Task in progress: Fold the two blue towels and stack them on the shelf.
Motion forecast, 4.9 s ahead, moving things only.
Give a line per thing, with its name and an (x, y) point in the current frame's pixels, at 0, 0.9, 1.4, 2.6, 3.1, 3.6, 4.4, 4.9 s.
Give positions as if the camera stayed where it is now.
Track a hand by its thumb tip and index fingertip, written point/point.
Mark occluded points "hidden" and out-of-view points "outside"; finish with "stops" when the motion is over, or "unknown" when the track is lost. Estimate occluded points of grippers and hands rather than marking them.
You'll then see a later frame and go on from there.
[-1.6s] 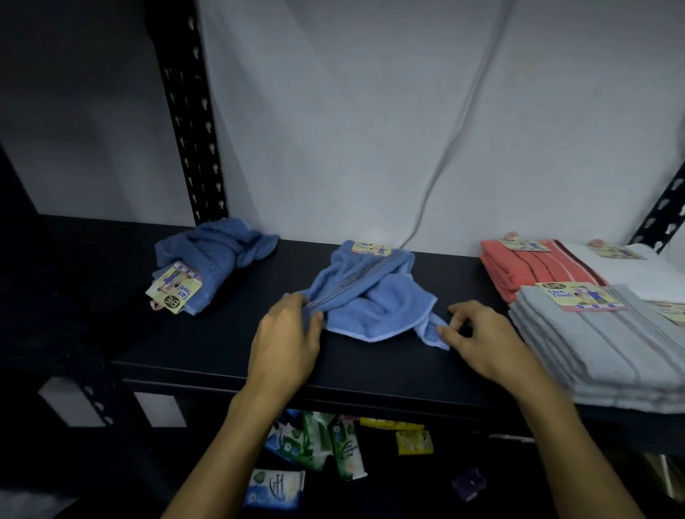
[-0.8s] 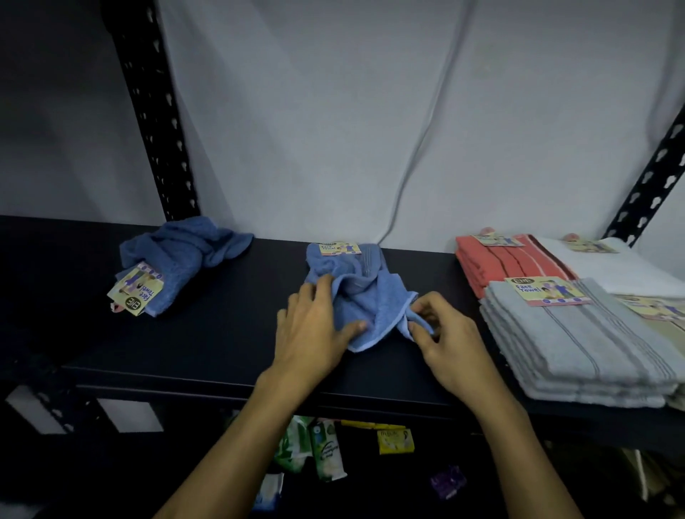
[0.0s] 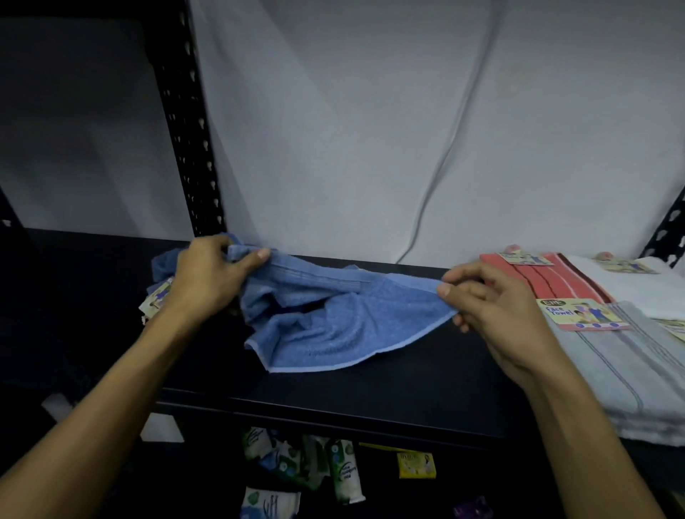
blue face towel with tag: (334, 316) (343, 329) (322, 331) (334, 265) (347, 255) (351, 243) (343, 268) (368, 313)
left hand: (265, 249)/(239, 270) (370, 268)/(372, 277) (354, 271)/(356, 272) (197, 249)/(206, 234) (193, 201)/(209, 206) (233, 180)/(223, 168) (244, 185)/(251, 189) (345, 286)/(364, 278)
right hand: (440, 290)/(446, 285) (383, 281)/(383, 280) (356, 283)/(349, 258) (426, 170)/(421, 168) (460, 164)/(449, 160) (476, 146)/(470, 134) (447, 194)/(445, 195) (372, 268)/(384, 269)

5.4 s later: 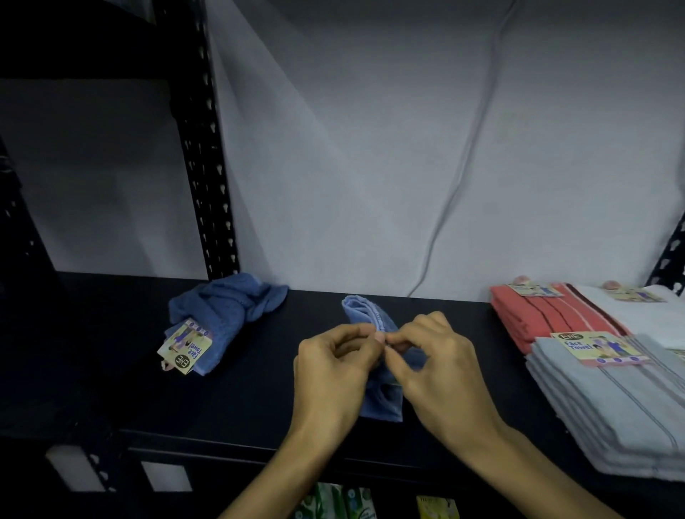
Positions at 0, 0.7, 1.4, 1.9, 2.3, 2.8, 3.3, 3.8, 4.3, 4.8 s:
blue face towel with tag: (380, 364) (387, 365) (358, 348) (366, 348) (372, 353) (368, 355) (370, 358) (375, 348) (376, 350) (379, 353)
left hand: (379, 338)/(385, 335) (366, 368)/(372, 358) (312, 296)/(327, 283) (331, 300)/(348, 288) (338, 302)/(353, 298) (336, 302)/(351, 294) (347, 311)/(351, 295) (342, 290)/(352, 261) (343, 290)/(343, 290) (347, 299)/(353, 296)
right hand: (382, 347)/(383, 349) (395, 314)/(378, 315) (406, 340)/(409, 339) (450, 340)/(441, 343) (449, 336)/(454, 337) (439, 341)/(428, 349) (455, 331)/(451, 341) (441, 299)/(450, 306) (435, 294)/(440, 300) (430, 289)/(434, 293)

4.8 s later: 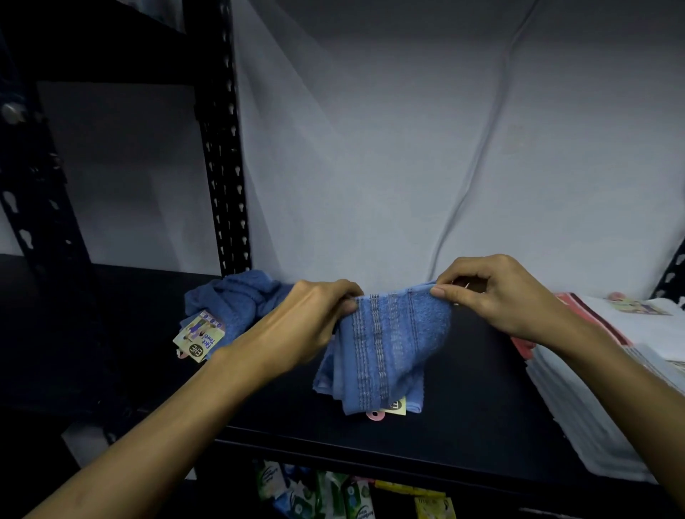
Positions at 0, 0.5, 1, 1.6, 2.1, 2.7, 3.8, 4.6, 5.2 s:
blue face towel with tag: (383, 349) (397, 274) (412, 247) (337, 362) (359, 404) (381, 404) (373, 407) (369, 428) (373, 419)
left hand: (355, 296)/(360, 295) (365, 161)/(368, 165) (358, 204)/(369, 207) (263, 394)/(265, 384) (285, 354)/(282, 356) (276, 353)/(275, 358) (268, 360)/(262, 358) (266, 379)/(257, 373) (275, 378)/(264, 379)
right hand: (434, 290)/(438, 295) (442, 171)/(449, 173) (456, 215)/(462, 213) (314, 378)/(309, 376) (371, 373)/(378, 369) (433, 345)/(441, 356) (439, 353)/(434, 366) (434, 378)/(446, 375) (438, 357)/(451, 360)

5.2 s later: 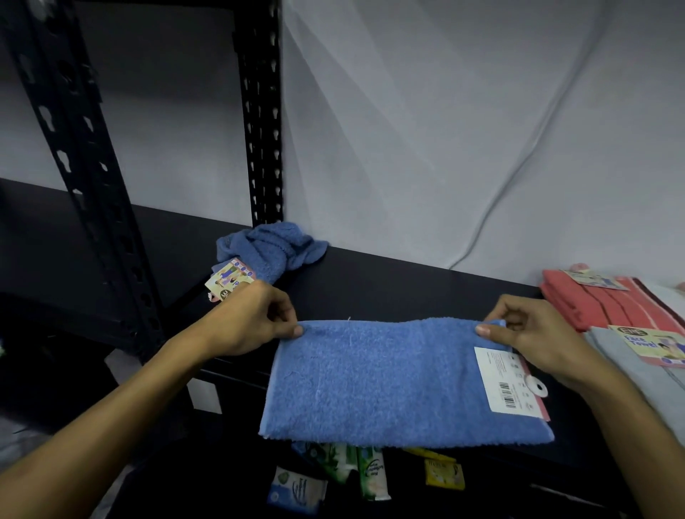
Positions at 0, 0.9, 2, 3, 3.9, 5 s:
blue face towel with tag: (401, 382) (412, 346) (413, 341) (420, 346) (449, 350) (452, 330)
left hand: (304, 331)/(293, 330) (326, 298)/(318, 293) (398, 309)/(387, 276) (360, 345)/(373, 319) (400, 356)/(398, 329) (429, 284)/(422, 287)
right hand: (477, 329)/(491, 333) (490, 311)/(492, 319) (469, 335)/(471, 316) (429, 317)/(438, 289) (506, 382)/(517, 392) (490, 302)/(486, 309)

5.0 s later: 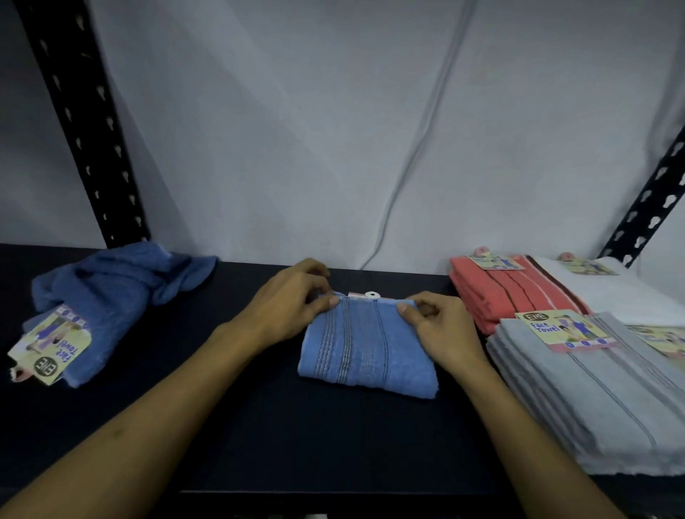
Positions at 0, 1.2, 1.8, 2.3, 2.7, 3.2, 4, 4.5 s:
blue face towel with tag: (368, 345) (367, 345) (351, 344) (355, 357) (365, 402) (362, 381) (374, 387) (373, 387)
left hand: (337, 296)/(330, 299) (360, 313)/(358, 293) (337, 312)/(330, 282) (363, 349)/(337, 293) (364, 466)/(372, 395) (310, 299)/(339, 317) (328, 358)/(315, 320) (365, 372)/(347, 320)
right hand: (403, 305)/(401, 313) (374, 311)/(368, 295) (366, 310)/(375, 287) (375, 375)/(371, 344) (395, 512)/(380, 404) (422, 373)/(425, 356) (355, 306)/(371, 288) (389, 356)/(396, 318)

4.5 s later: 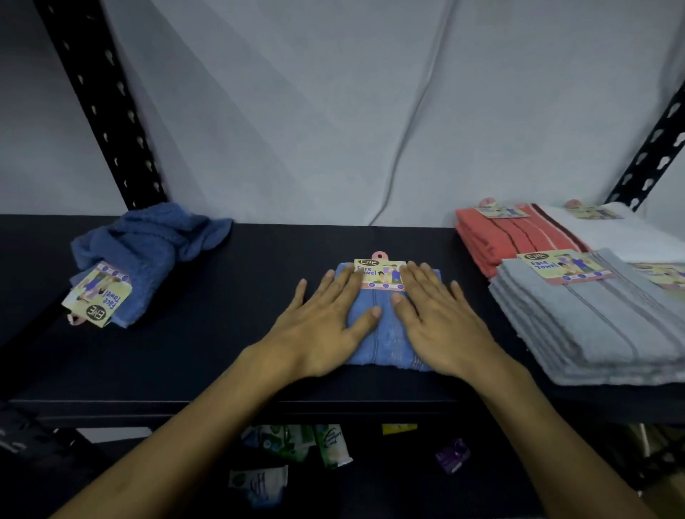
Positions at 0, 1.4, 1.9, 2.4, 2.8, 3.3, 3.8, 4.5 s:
blue face towel with tag: (383, 318) (422, 270) (427, 251) (438, 247) stops
blue face towel with tag: (139, 257) (139, 257) (139, 257) (206, 254) (288, 277) (272, 314) (278, 289) (300, 252)
left hand: (376, 309)/(358, 267) (323, 255)/(311, 243) (311, 251)/(300, 236) (230, 242)/(236, 228) (307, 253)/(298, 268) (325, 244)/(287, 241) (240, 166)/(250, 178) (354, 267)/(335, 211)
right hand: (397, 296)/(403, 264) (385, 252)/(406, 229) (401, 217)/(409, 217) (337, 248)/(349, 231) (329, 277)/(330, 265) (330, 266)/(337, 286) (362, 236)/(369, 252) (375, 264)/(366, 268)

